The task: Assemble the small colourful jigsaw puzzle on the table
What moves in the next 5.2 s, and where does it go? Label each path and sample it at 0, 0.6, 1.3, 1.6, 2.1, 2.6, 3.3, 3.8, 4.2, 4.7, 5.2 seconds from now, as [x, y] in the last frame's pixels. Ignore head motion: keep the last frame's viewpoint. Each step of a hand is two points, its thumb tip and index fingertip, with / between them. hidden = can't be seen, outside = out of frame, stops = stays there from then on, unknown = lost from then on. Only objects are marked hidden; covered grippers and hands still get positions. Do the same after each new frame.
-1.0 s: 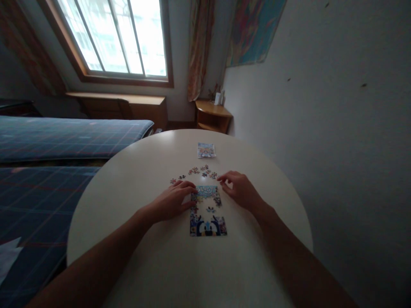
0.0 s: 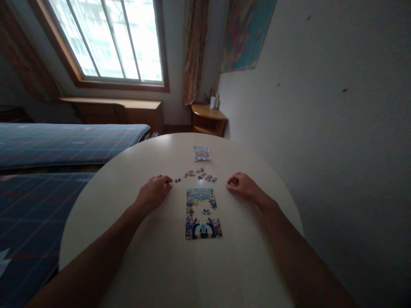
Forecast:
small yellowish jigsaw piece: [227, 184] [217, 186] [205, 195] [204, 197] [205, 196] [204, 200] stops
left hand: [169, 184]/[171, 183] [176, 186]/[179, 183] [201, 197]/[202, 198] [200, 197]/[201, 197] [202, 196]/[200, 194] [203, 196]/[197, 194] [199, 207]/[203, 203] [200, 206]/[207, 203] [201, 212]/[209, 206] [205, 217]/[210, 206] [188, 191]/[190, 186]
right hand: [228, 186]/[228, 184] [219, 187]/[216, 182] [206, 195]/[206, 194] [206, 196]/[203, 192] [206, 199]/[201, 190] [205, 208]/[203, 197] [210, 198]/[208, 198] [209, 197]/[205, 197] [213, 199]/[211, 199] [213, 199]/[211, 198] [214, 185]/[209, 180]

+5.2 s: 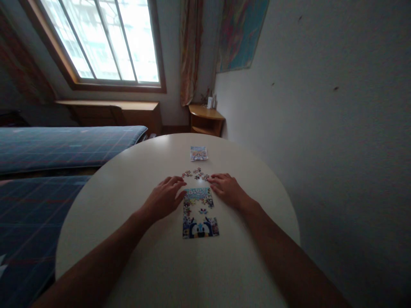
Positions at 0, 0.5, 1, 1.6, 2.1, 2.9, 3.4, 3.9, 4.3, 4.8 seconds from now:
dark blue jigsaw piece: [197, 177] [197, 177] [197, 177] [197, 178] [197, 180] [211, 210] [211, 211] [209, 212] stops
left hand: [185, 191]/[187, 186] [167, 186]/[167, 188] [168, 187]/[167, 187] [169, 188]/[169, 188] [188, 201]/[191, 190] [195, 225]/[207, 217] [195, 226]/[206, 221] stops
right hand: [211, 185]/[207, 180] [214, 183]/[210, 179] [214, 182]/[213, 181] [199, 181]/[197, 175] [199, 182]/[199, 179] [214, 211]/[213, 211] [215, 212]/[211, 211] [213, 213]/[208, 211] [214, 218]/[212, 214] [213, 216]/[212, 211]

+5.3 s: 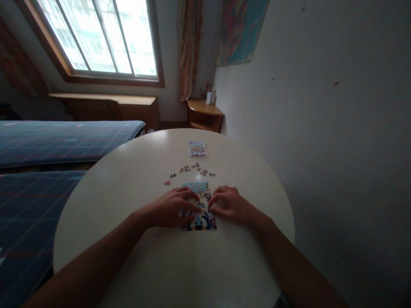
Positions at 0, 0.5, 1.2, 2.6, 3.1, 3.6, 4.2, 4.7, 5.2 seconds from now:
blue and white jigsaw piece: [212, 175] [212, 175] [212, 174] [210, 177] [208, 181] [198, 199] [196, 205] [199, 207] hidden
left hand: [192, 218]/[204, 214] [193, 220]/[203, 211] [175, 184]/[178, 178] [193, 198]/[199, 195] [196, 204]/[198, 203] [192, 200]/[195, 199] [192, 209]/[194, 207] [194, 208]/[197, 208] [196, 211]/[203, 211]
right hand: [210, 211]/[208, 208] [211, 213]/[209, 206] [214, 176]/[213, 173] [214, 179]/[207, 177] [211, 183]/[206, 182] [204, 199]/[201, 199] [199, 209]/[197, 208] [206, 206]/[201, 206] [209, 208]/[203, 206]

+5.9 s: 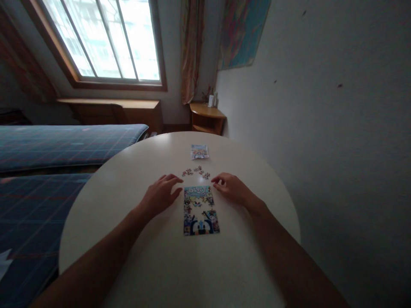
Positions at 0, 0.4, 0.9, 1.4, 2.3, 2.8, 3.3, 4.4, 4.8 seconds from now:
pinkish jigsaw piece: [170, 185] [170, 185] [170, 185] [171, 185] [186, 188] [192, 189] [194, 191] [194, 202] [194, 206]
multicoloured jigsaw piece: [205, 177] [208, 178] [214, 182] [214, 183] hidden hidden hidden hidden [215, 183]
left hand: [181, 188]/[184, 183] [169, 185]/[169, 186] [170, 185]/[170, 185] [170, 185]/[171, 184] [185, 187]/[186, 187] [192, 190]/[191, 190] [192, 190]/[193, 191] [191, 201]/[195, 203] [193, 207]/[196, 209]
right hand: [214, 185]/[211, 183] [212, 183]/[207, 179] [216, 185]/[214, 182] [215, 184]/[216, 184] [212, 184]/[212, 183] [194, 194]/[194, 192] [199, 197]/[199, 194] [202, 209]/[201, 206] [204, 209]/[202, 208]

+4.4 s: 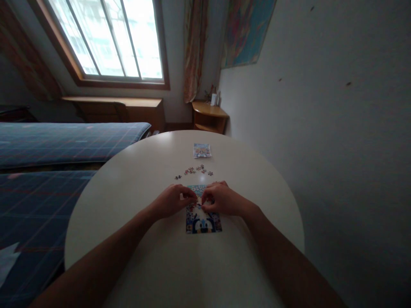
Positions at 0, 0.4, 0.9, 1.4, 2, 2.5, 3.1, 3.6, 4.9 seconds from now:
blue and black jigsaw piece: [200, 205] [200, 206] [202, 204] [203, 203] [204, 202] [203, 204] [202, 206] [202, 211] [199, 214]
left hand: [193, 200]/[196, 202] [195, 205]/[198, 208] [197, 204]/[196, 205] [196, 206]/[197, 205] [194, 207]/[196, 195] [193, 205]/[195, 198] [190, 197]/[192, 194] [191, 200]/[194, 197] [193, 218]/[198, 207]
right hand: [204, 208]/[203, 205] [206, 208]/[204, 207] [207, 206]/[205, 203] [218, 193]/[216, 193] [205, 201]/[204, 201] [200, 206]/[196, 205] [206, 205]/[203, 204] [205, 214]/[201, 214] [205, 215]/[205, 218]

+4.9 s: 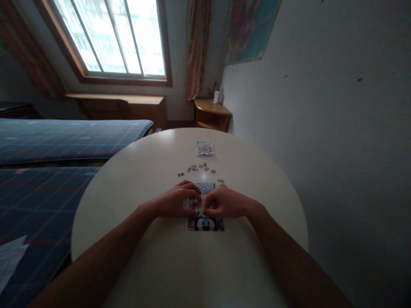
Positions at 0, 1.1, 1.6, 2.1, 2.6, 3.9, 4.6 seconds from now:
multicoloured jigsaw piece: [220, 181] [220, 180] [221, 181] [211, 197] stops
left hand: [196, 215]/[201, 204] [205, 215]/[209, 189] [200, 200]/[202, 184] [201, 206]/[205, 190] [201, 206]/[207, 195] [204, 214]/[214, 204] [192, 189]/[196, 184]
right hand: [208, 212]/[208, 215] [222, 183]/[220, 180] [223, 184]/[223, 183] [214, 201]/[211, 200] [212, 198]/[209, 199] [217, 197]/[213, 199] [217, 186]/[216, 186]

